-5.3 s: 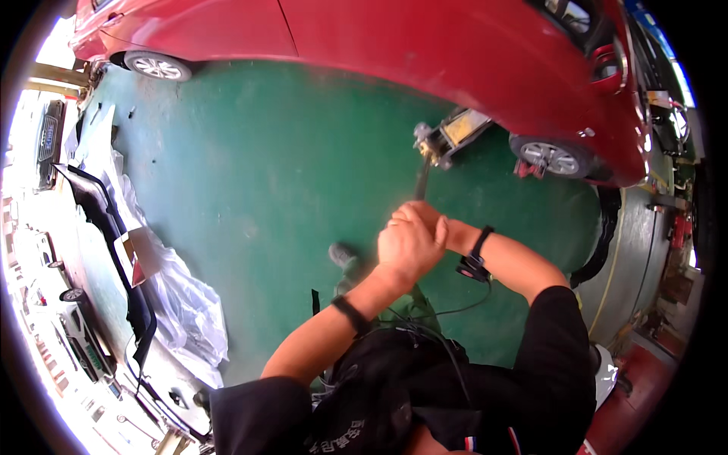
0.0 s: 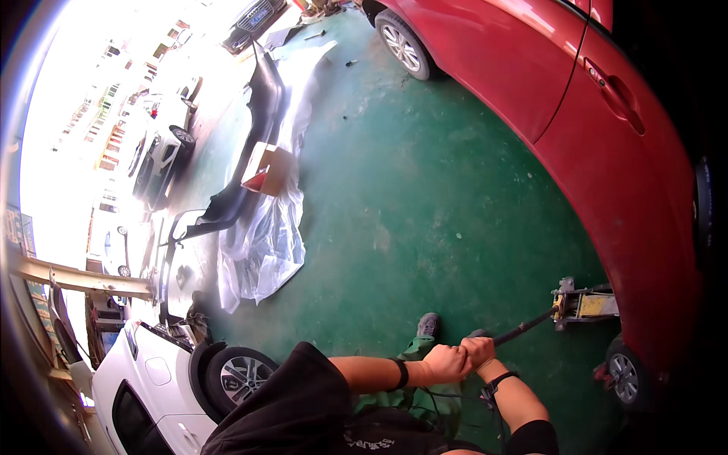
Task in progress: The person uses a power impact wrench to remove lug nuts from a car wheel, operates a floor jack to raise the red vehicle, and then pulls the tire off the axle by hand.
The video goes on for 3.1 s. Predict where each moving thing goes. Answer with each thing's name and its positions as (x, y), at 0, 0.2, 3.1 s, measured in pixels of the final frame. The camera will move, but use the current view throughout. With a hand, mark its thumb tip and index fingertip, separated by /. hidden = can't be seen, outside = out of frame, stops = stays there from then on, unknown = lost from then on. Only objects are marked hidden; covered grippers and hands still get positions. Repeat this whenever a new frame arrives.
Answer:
floor jack with long black handle: (552, 312) (549, 311) (579, 329)
left hand: (471, 359)/(459, 357) (457, 353)/(447, 352) (497, 355)/(480, 352)
right hand: (461, 350)/(469, 350) (451, 346)/(458, 346) (477, 352)/(479, 346)

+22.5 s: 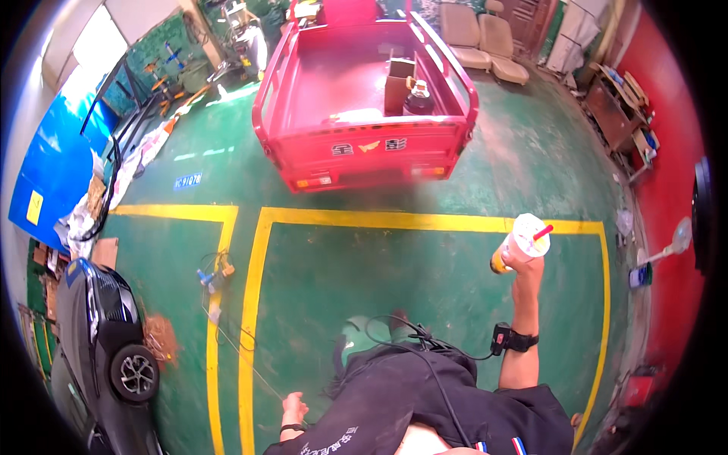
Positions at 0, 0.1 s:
plastic drink cup with red straw: (520, 242) (503, 208)
right hand: (507, 257)/(524, 234) (490, 220)/(505, 198)

